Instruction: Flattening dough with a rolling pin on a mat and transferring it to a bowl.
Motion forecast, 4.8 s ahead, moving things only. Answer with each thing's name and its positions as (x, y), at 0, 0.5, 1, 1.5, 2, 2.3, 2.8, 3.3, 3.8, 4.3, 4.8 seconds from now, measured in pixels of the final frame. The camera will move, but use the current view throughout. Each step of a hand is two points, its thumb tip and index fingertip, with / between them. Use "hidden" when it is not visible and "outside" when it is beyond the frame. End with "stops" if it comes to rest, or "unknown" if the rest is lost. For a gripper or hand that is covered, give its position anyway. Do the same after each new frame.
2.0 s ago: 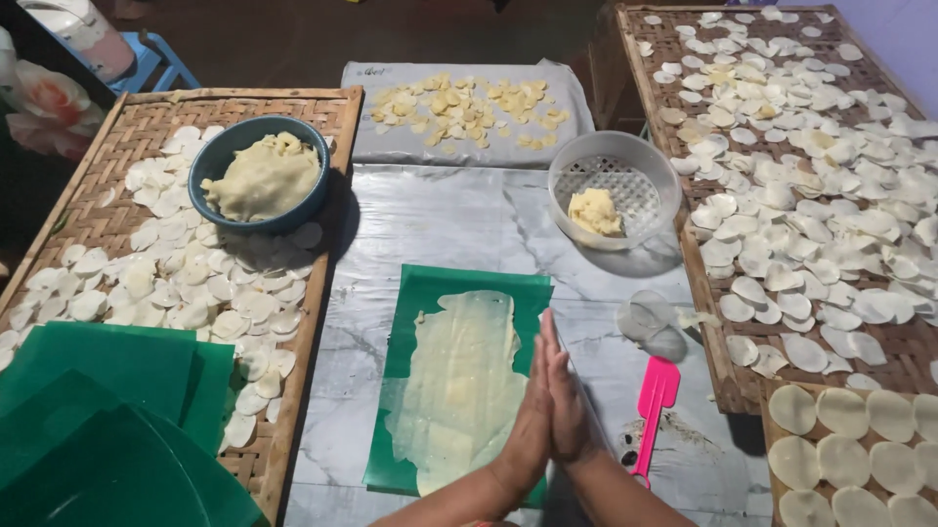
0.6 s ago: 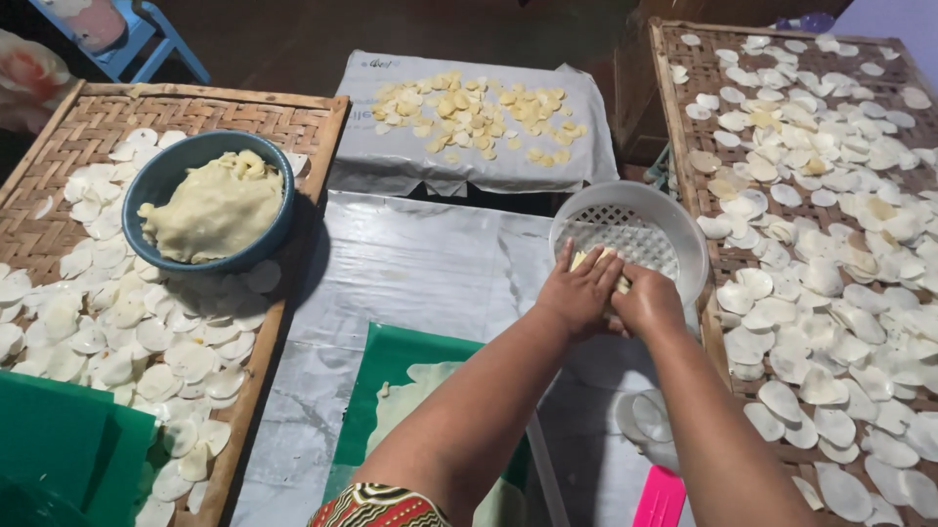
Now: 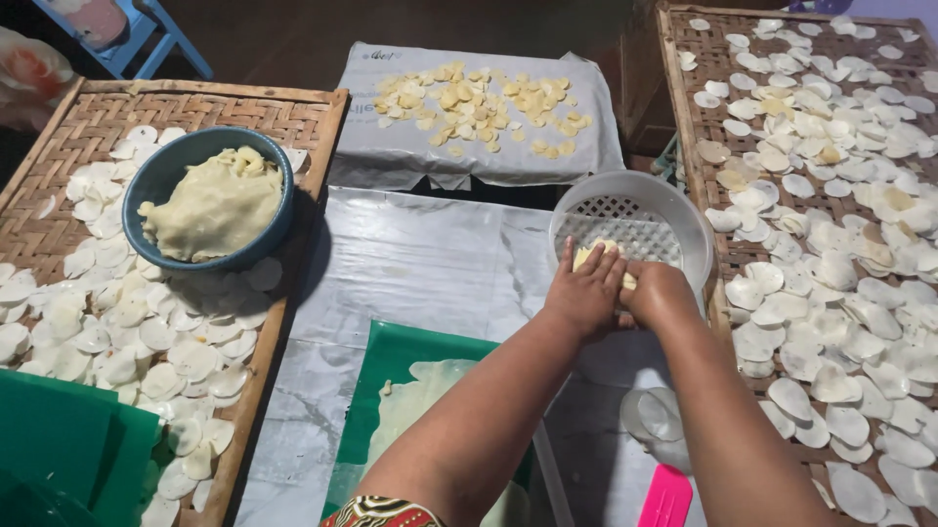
white rolling pin: (551, 476) (551, 476) (551, 476) (551, 476) (551, 476) (559, 475) (564, 474) (460, 443) (430, 447) (426, 454) (426, 456)
small dough piece: (627, 280) (699, 270) (539, 350) (528, 414) (516, 483) (465, 467) (399, 445) (344, 428) stops
left hand: (637, 324)/(623, 261) (644, 330)/(623, 253) (540, 322)/(543, 284) (522, 444)/(537, 382) (524, 484)/(534, 455) (370, 425)/(354, 404) (387, 431)/(386, 378) (267, 402)/(299, 365) (324, 410)/(306, 367) (316, 428)/(300, 387) (318, 424)/(304, 380)
right hand: (612, 288)/(619, 279) (673, 274)/(679, 278) (591, 396)/(570, 380) (587, 388)/(577, 334) (571, 410)/(552, 373) (549, 488)/(564, 446) (552, 493)/(558, 458) (428, 468)/(409, 436) (379, 481)/(363, 439) (384, 486)/(398, 429) (409, 483)/(404, 450)

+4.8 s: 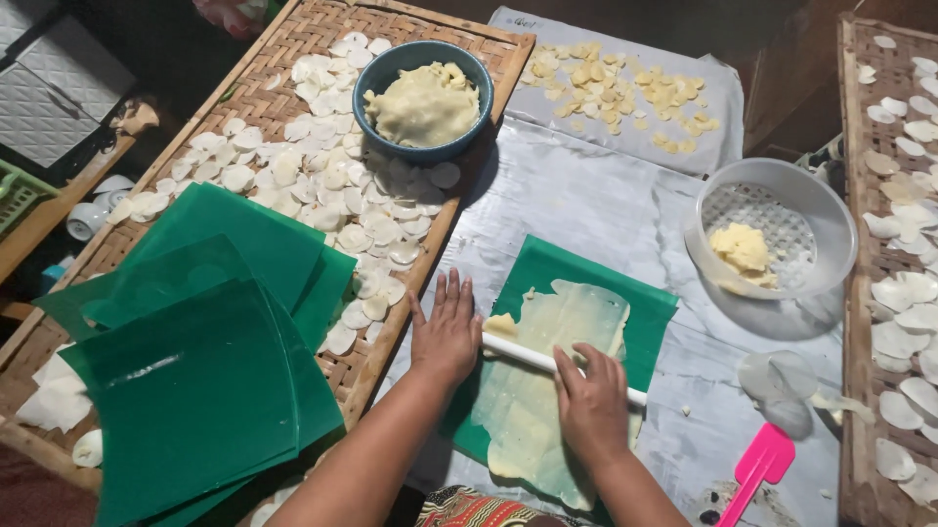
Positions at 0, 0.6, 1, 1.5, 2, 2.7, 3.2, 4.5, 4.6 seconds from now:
white rolling pin: (557, 367) (554, 384) (551, 383) (553, 364) (557, 342) (557, 346) (550, 342) (553, 316) (551, 309)
left hand: (479, 312)/(469, 275) (487, 314)/(475, 272) (478, 320)/(466, 279) (506, 449)/(511, 388) (488, 320)/(492, 286) (496, 307)/(494, 266) (513, 433)/(527, 381) (511, 277)/(502, 245) (512, 266)/(500, 236)
right hand: (556, 376)/(556, 349) (557, 390)/(586, 348) (560, 395)/(580, 353) (593, 393)/(588, 373) (580, 366)/(571, 338) (556, 371)/(584, 328) (598, 378)/(586, 354) (566, 334)/(570, 300) (562, 318)/(575, 290)

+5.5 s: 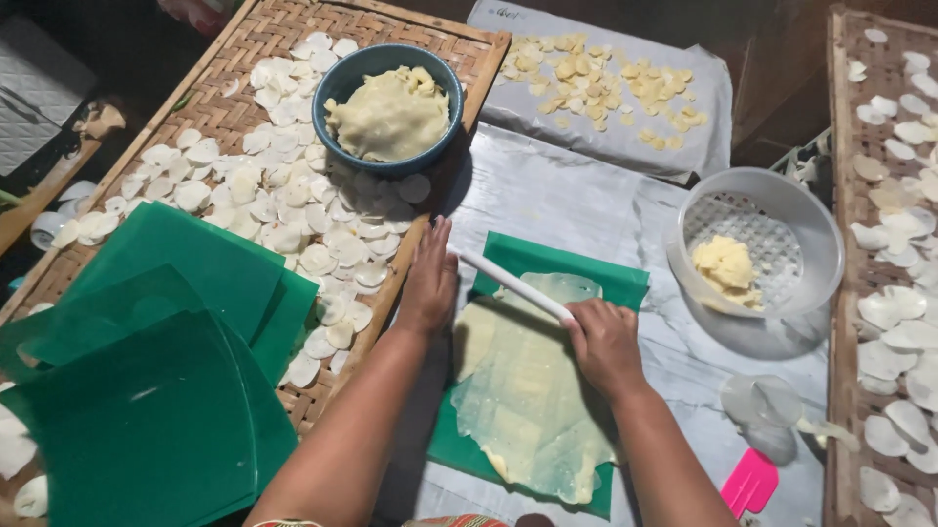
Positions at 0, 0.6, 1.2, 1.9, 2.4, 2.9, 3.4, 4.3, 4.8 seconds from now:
white rolling pin: (528, 293) (524, 356) (515, 371) (534, 366) (526, 333) (531, 358) (528, 369) (525, 358) (523, 359)
left hand: (456, 256)/(452, 221) (467, 300)/(454, 260) (465, 316)/(451, 273) (461, 335)/(452, 296) (490, 279)/(472, 245) (481, 318)/(463, 279) (469, 340)/(456, 298) (464, 336)/(449, 293) (475, 416)/(461, 363)
right hand: (564, 323)/(563, 312) (538, 368)/(565, 326) (549, 357)/(577, 318) (568, 393)/(558, 366) (542, 320)/(562, 286) (527, 374)/(556, 328) (524, 385)/(553, 338) (524, 360)/(546, 317) (540, 376)/(538, 352)

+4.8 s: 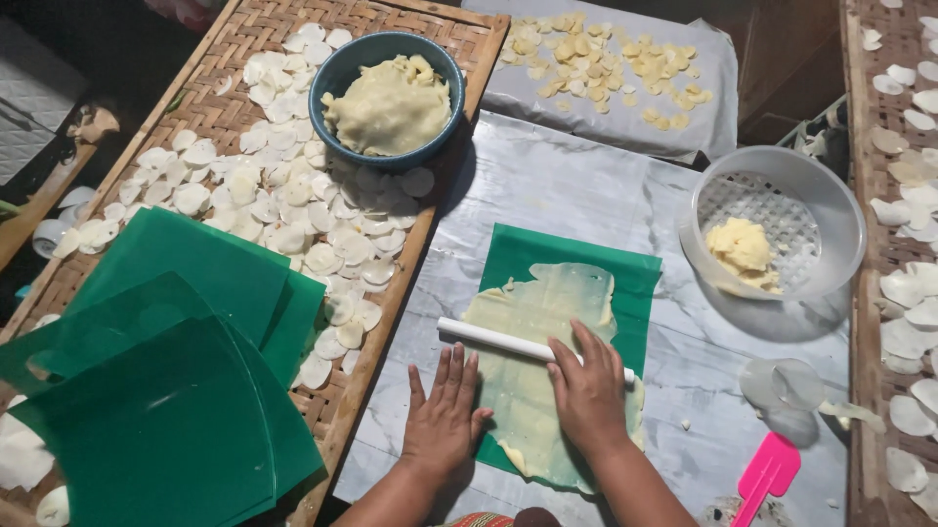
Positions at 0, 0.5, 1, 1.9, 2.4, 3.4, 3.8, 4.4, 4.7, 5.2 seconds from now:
white rolling pin: (535, 350) (533, 354) (544, 338) (601, 395) (585, 317) (584, 276) (587, 276) (572, 367) (566, 377) (546, 393)
left hand: (489, 408)/(473, 357) (487, 402)/(477, 353) (488, 360)/(487, 320) (561, 367)/(559, 323) (565, 304)/(556, 267) (581, 240)/(566, 206) (551, 280)/(559, 257) (521, 326)/(519, 289) (510, 307)/(504, 274) (496, 345)/(490, 301)
right hand: (552, 366)/(549, 342) (549, 382)/(561, 342) (580, 362)/(575, 345) (630, 423)/(637, 402) (603, 332)/(625, 293) (615, 279)/(643, 255) (647, 312)/(636, 287) (593, 384)/(621, 344) (607, 363)/(631, 330) (589, 395)/(620, 361)

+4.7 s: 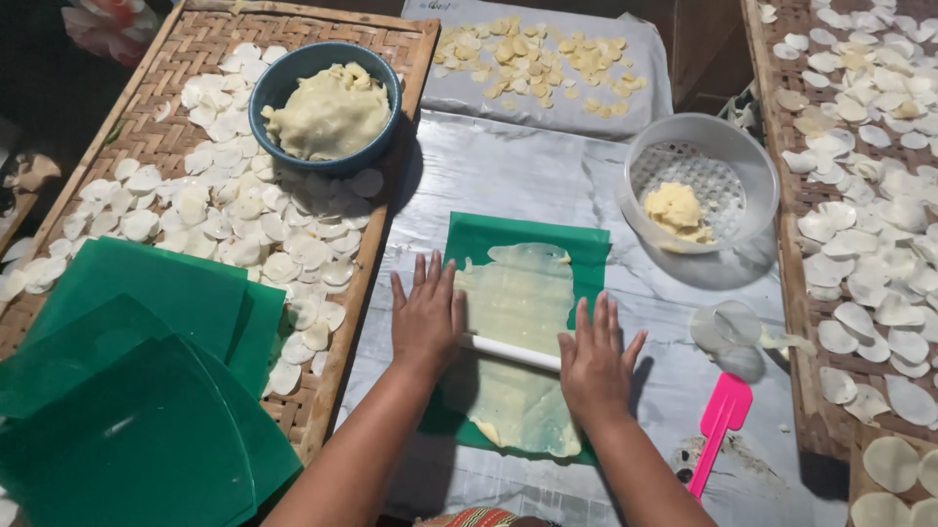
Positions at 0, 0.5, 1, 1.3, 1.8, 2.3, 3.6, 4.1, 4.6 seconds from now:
white rolling pin: (523, 356) (507, 374) (506, 404) (508, 408) (496, 423) (534, 441) (513, 314) (507, 271) (509, 266)
left hand: (461, 295)/(453, 264) (453, 334)/(442, 292) (445, 378)/(441, 338) (440, 381)/(441, 339) (454, 384)/(446, 340) (464, 433)/(472, 394) (462, 297)/(450, 268) (467, 213)/(449, 183) (477, 234)/(469, 198)
right hand: (560, 338)/(579, 304) (547, 371)/(573, 335) (547, 434)/(538, 403) (564, 443)/(546, 413) (519, 429)/(547, 383) (585, 479)/(568, 446) (514, 325)/(515, 293) (511, 226)/(524, 194) (531, 283)/(527, 268)

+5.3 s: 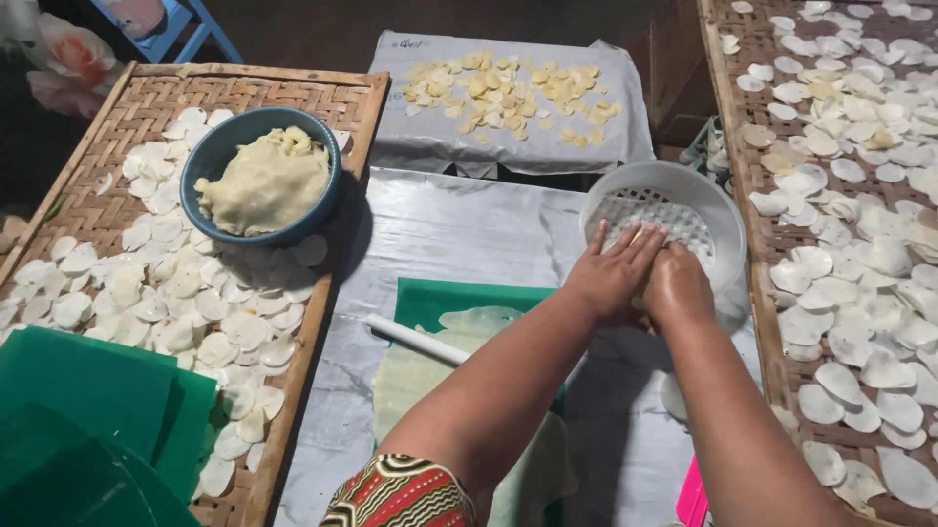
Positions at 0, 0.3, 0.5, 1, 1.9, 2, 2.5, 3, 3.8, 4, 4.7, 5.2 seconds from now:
white rolling pin: (447, 353) (447, 353) (447, 353) (447, 353) (447, 353) (447, 353) (419, 380) (422, 447) (411, 457) (414, 470) (412, 477) outside
small dough piece: hidden (655, 261) (663, 264) (646, 318) (422, 449) (398, 462) outside stops
left hand: (645, 310)/(663, 233) (645, 271)/(653, 237) (646, 270)/(652, 242) (616, 346)/(627, 269) (409, 448)/(403, 386) (421, 445)/(407, 385) (279, 419)/(255, 369) (360, 412)/(335, 366) (348, 409)/(313, 372) (356, 439)/(329, 396) (346, 415)/(311, 377) (348, 503)/(325, 454)
right hand: (656, 274)/(653, 263) (655, 270)/(654, 258) (648, 276)/(660, 267) (675, 317)/(675, 301) (414, 436)/(415, 430) (439, 416)/(435, 403) (479, 408)/(471, 389) (429, 473)/(439, 414) (428, 440)/(463, 387) (432, 477)/(461, 419) (440, 437)/(462, 387) outside/(443, 516)

